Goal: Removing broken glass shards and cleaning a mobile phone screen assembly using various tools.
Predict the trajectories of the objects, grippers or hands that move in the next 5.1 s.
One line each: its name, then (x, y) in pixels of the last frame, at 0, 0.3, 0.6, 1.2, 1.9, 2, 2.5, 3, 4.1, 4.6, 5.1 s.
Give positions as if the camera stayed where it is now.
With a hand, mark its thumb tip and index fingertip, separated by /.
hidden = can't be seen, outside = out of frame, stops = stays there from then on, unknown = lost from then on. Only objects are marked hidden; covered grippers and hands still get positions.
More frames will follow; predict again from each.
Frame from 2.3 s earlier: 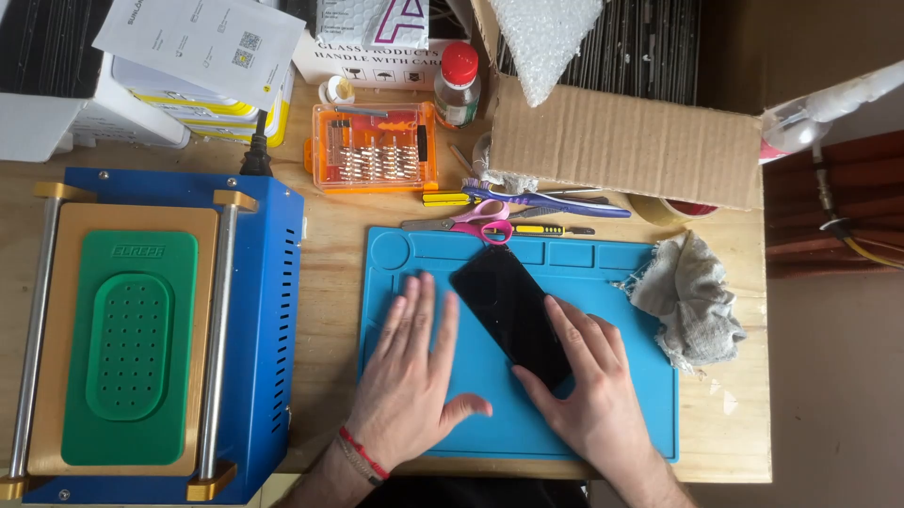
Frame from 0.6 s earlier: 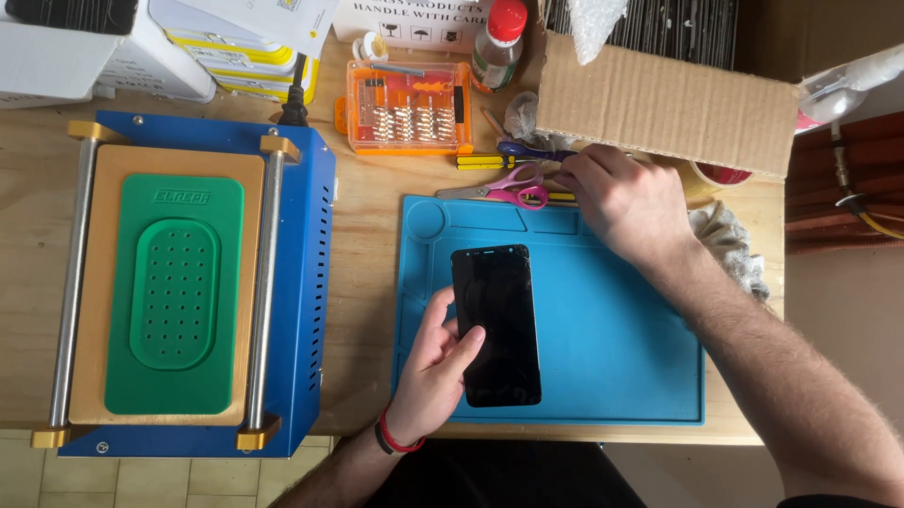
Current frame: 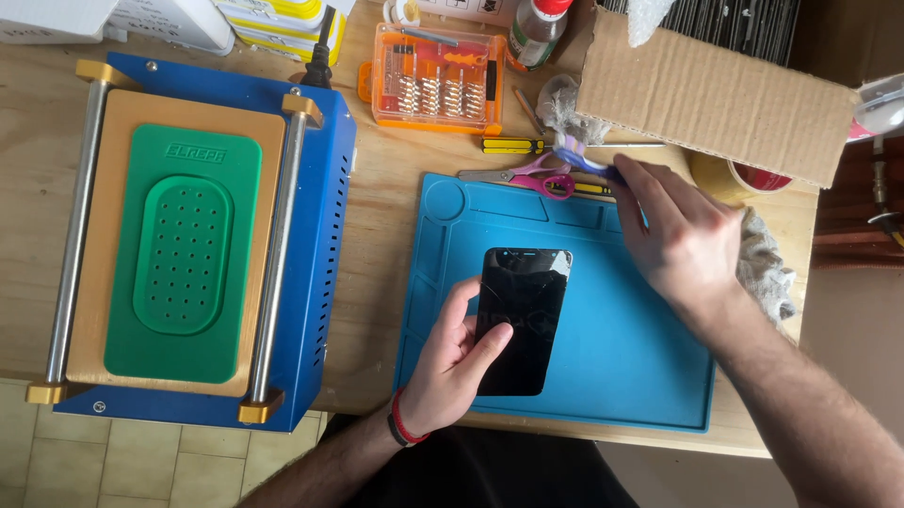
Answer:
cracked phone screen assembly: (517, 322) (506, 346) (514, 331) (526, 337) (551, 346) (558, 346) (478, 264) (502, 284) (533, 352) (548, 372) (561, 336)
purple and white toothbrush: (621, 176) (725, 258) (707, 266) (775, 257) (527, 318) (534, 273) (528, 396) (758, 258) (627, 284) (662, 279) (765, 202)
grey cleaning rag: (763, 271) (763, 271) (763, 271) (763, 271) (556, 230) (552, 208) (524, 263) (663, 226) stops
left hand: (507, 331)/(507, 282) (520, 325)/(495, 310) (528, 307)/(521, 289) (538, 313)/(541, 276) (474, 303)/(541, 267) (525, 306)/(569, 279) (418, 250)/(466, 195) (473, 262)/(498, 204) (571, 330)/(582, 319) (571, 315)/(624, 316) (571, 321)/(554, 312)
right hand: (616, 173)/(622, 161) (691, 278)/(659, 267) (695, 276)/(700, 296) (702, 273)/(750, 235) (512, 270)/(505, 257) (534, 226)/(524, 222) (508, 352)/(510, 327) (696, 297)/(758, 224) (607, 314)/(645, 314) (590, 316)/(600, 315) (765, 187)/(730, 214)

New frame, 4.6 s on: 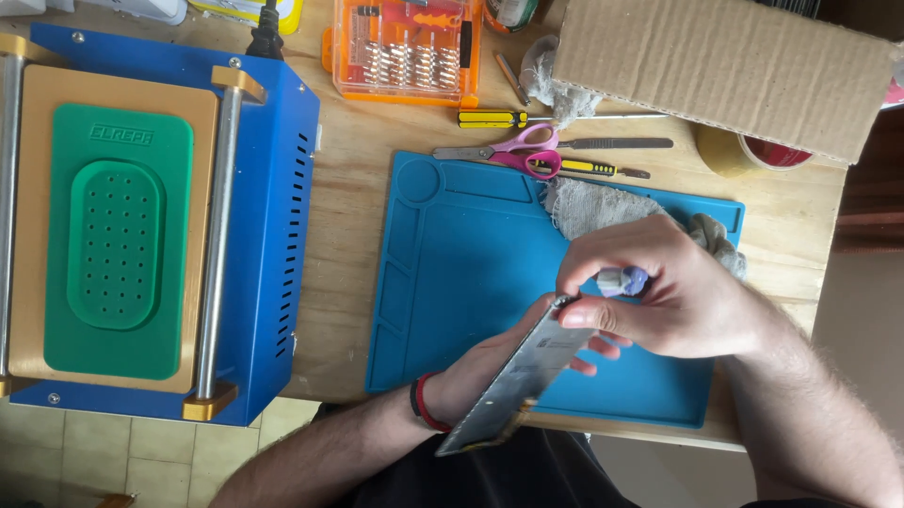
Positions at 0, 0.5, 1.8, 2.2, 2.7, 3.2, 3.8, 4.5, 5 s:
cracked phone screen assembly: (520, 373) (534, 334) (492, 293) (474, 308) (489, 336) (491, 332) (488, 293) (512, 265) (473, 240)
purple and white toothbrush: (631, 282) (730, 200) (666, 220) (656, 223) (655, 225) (651, 243) (594, 369) (640, 361) (676, 274)
left hand: (550, 309)/(612, 310) (545, 319)/(528, 308) (501, 288)/(496, 260) (484, 292)/(476, 277) (511, 312)/(500, 285) (512, 306)/(507, 278) (507, 254)/(497, 229) (531, 224)/(518, 185) (482, 201)/(460, 162)
right hand: (559, 317)/(572, 316) (761, 174)/(726, 202) (566, 198)/(622, 215) (568, 228)/(613, 217) (581, 243)/(635, 235) (591, 262)/(618, 251) (567, 410)/(595, 371) (609, 396)/(636, 356) (698, 293)/(656, 282)

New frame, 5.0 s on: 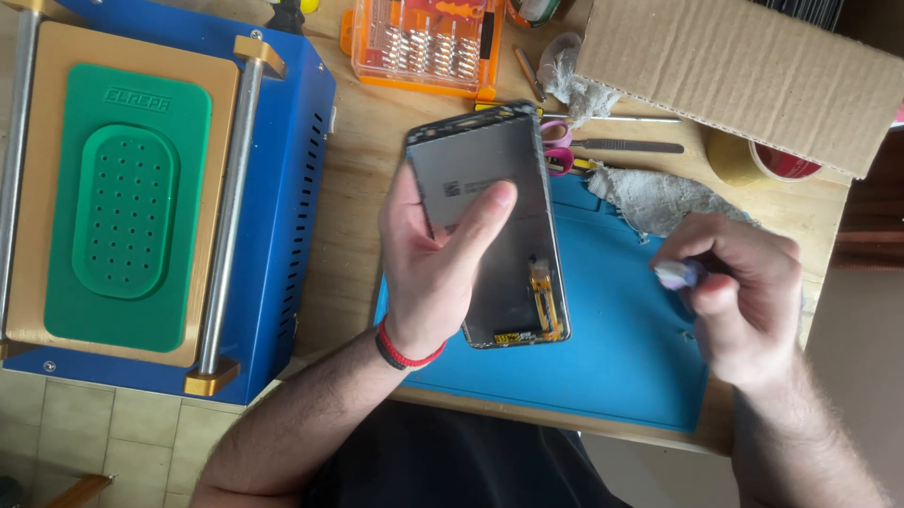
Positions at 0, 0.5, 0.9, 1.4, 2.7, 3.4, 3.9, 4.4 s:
cracked phone screen assembly: (490, 229) (494, 249) (432, 257) (428, 259) (491, 288) (507, 295) (477, 263) (475, 254)
purple and white toothbrush: (689, 274) (693, 311) (887, 365) (706, 227) (677, 323) (709, 338) (685, 314) (679, 300)
grey cleaning rag: (675, 205) (675, 205) (675, 205) (609, 127) stops
left hand: (503, 189)/(482, 150) (589, 322)/(590, 296) (517, 307)/(526, 305) (506, 306)/(512, 298) (569, 340)/(571, 325) (580, 356)/(580, 350) (556, 307)/(558, 298) (554, 291)/(557, 285)
right hand: (713, 291)/(665, 282) (600, 325)/(622, 308) (782, 382)/(818, 287) (623, 208)/(654, 112) (614, 387)/(678, 350) (647, 416)/(703, 367) (627, 365)/(672, 339) (611, 333)/(665, 327)

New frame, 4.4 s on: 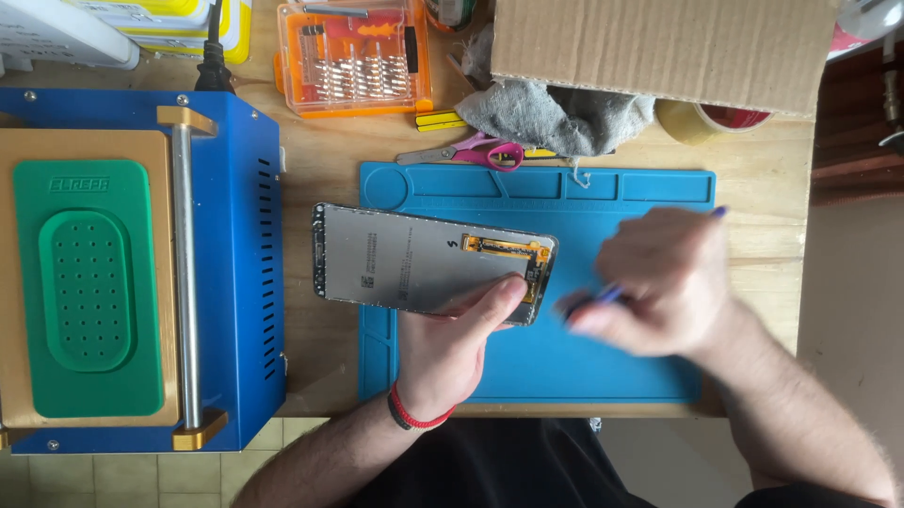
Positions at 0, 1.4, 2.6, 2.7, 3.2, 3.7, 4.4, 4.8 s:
cracked phone screen assembly: (432, 265) (568, 322) (512, 345) (508, 347) (502, 333) (516, 313) (531, 330) (524, 327)
purple and white toothbrush: (636, 275) (731, 238) (652, 240) (607, 299) (609, 289) (619, 257) (646, 272) (696, 224)
left hand: (515, 288)/(519, 281) (510, 362)/(468, 362) (526, 307)/(518, 300) (529, 306)/(522, 301) (523, 270)/(516, 272) (545, 249)/(534, 250) (554, 272)/(546, 269) (549, 274)/(538, 272)
right hand: (570, 321)/(632, 303) (621, 284)/(615, 234) (607, 236)/(641, 243) (580, 322)/(593, 296) (574, 348)/(597, 304) (575, 300)/(605, 274) (591, 322)/(634, 292) (644, 235)/(686, 244)

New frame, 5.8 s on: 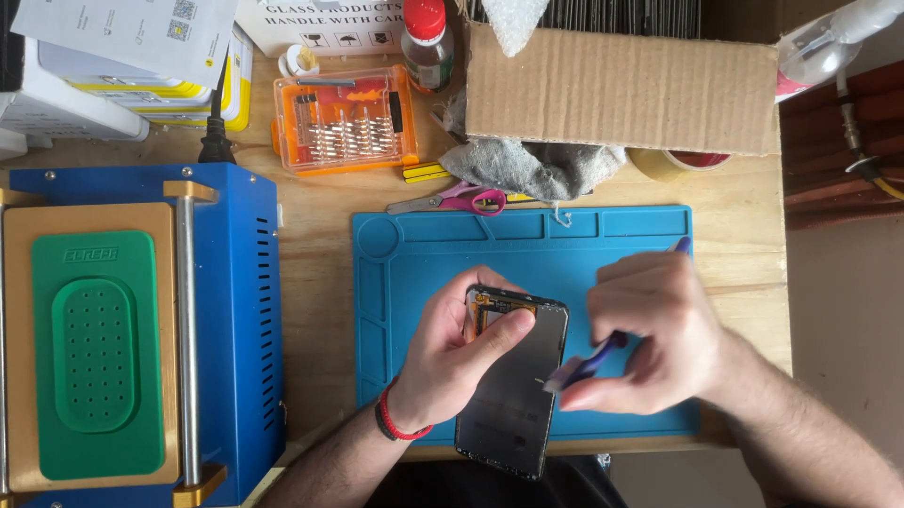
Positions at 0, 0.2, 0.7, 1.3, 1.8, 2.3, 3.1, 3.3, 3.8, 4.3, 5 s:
cracked phone screen assembly: (511, 381) (508, 374) (498, 367) (504, 308) (498, 316) (483, 311) (523, 368) (531, 379) (535, 357) (543, 351) (430, 297)
purple and white toothbrush: (617, 336) (639, 302) (654, 275) (654, 301) (580, 340) (581, 365) (628, 312) (733, 211) (695, 227) (712, 316) (619, 325)
left hand: (528, 317)/(518, 309) (525, 314)/(513, 307) (503, 299)/(496, 292) (515, 292)/(517, 266) (488, 280)/(499, 284) (471, 269)/(482, 261) (533, 332)/(534, 333) (538, 358)/(516, 371) (539, 343)/(532, 344) (550, 353)/(521, 357) (443, 353)/(447, 302)
right hand: (563, 411)/(621, 351) (578, 353)/(636, 326) (658, 312)/(617, 285) (704, 335)/(635, 310) (529, 432)/(548, 397) (531, 467)/(564, 401) (585, 380)/(614, 330) (671, 187)/(691, 219) (609, 239)/(660, 240) (584, 333)/(602, 325) (550, 422)/(573, 350)

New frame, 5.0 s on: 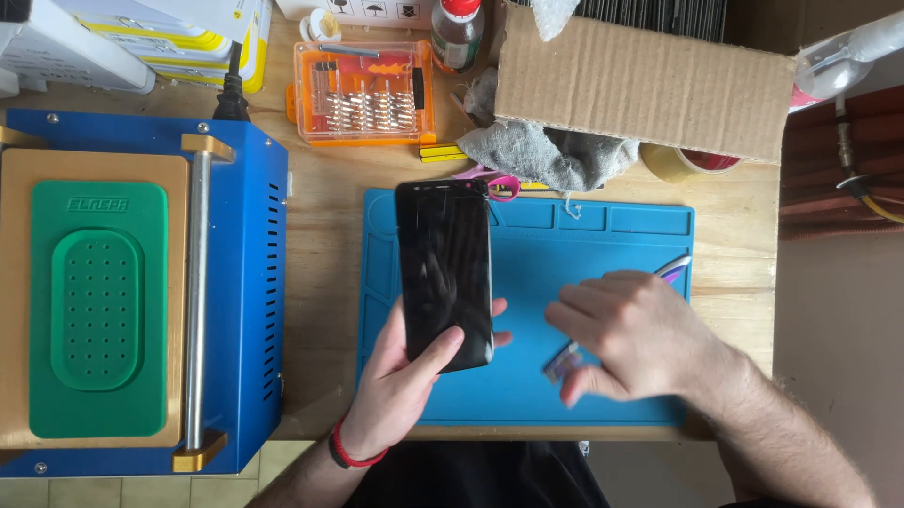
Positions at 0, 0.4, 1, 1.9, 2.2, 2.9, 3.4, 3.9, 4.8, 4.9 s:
cracked phone screen assembly: (445, 275) (411, 298) (427, 303) (521, 335) (520, 326) (540, 366) (507, 359) (504, 357) (521, 385) (522, 387)
purple and white toothbrush: (621, 316) (575, 234) (585, 239) stops
grey cleaning rag: (549, 154) (549, 154) (504, 115) (550, 150) stops
left hand: (456, 331)/(461, 282) (420, 331)/(418, 268) (430, 332)/(434, 276) (541, 354)/(521, 306) (533, 340)/(518, 317) (549, 344)/(537, 352) (515, 373)/(531, 359) (503, 385)/(523, 363) (501, 411)/(505, 408) (501, 392)/(502, 414)
right hand: (556, 404)/(578, 337) (521, 243)/(529, 209) (532, 148)/(533, 103) (569, 286)/(578, 271) (563, 284)/(577, 272) (597, 326)/(596, 315) (597, 339)/(604, 337) (580, 372)/(604, 358) (556, 420)/(570, 440) (552, 426)/(574, 438)

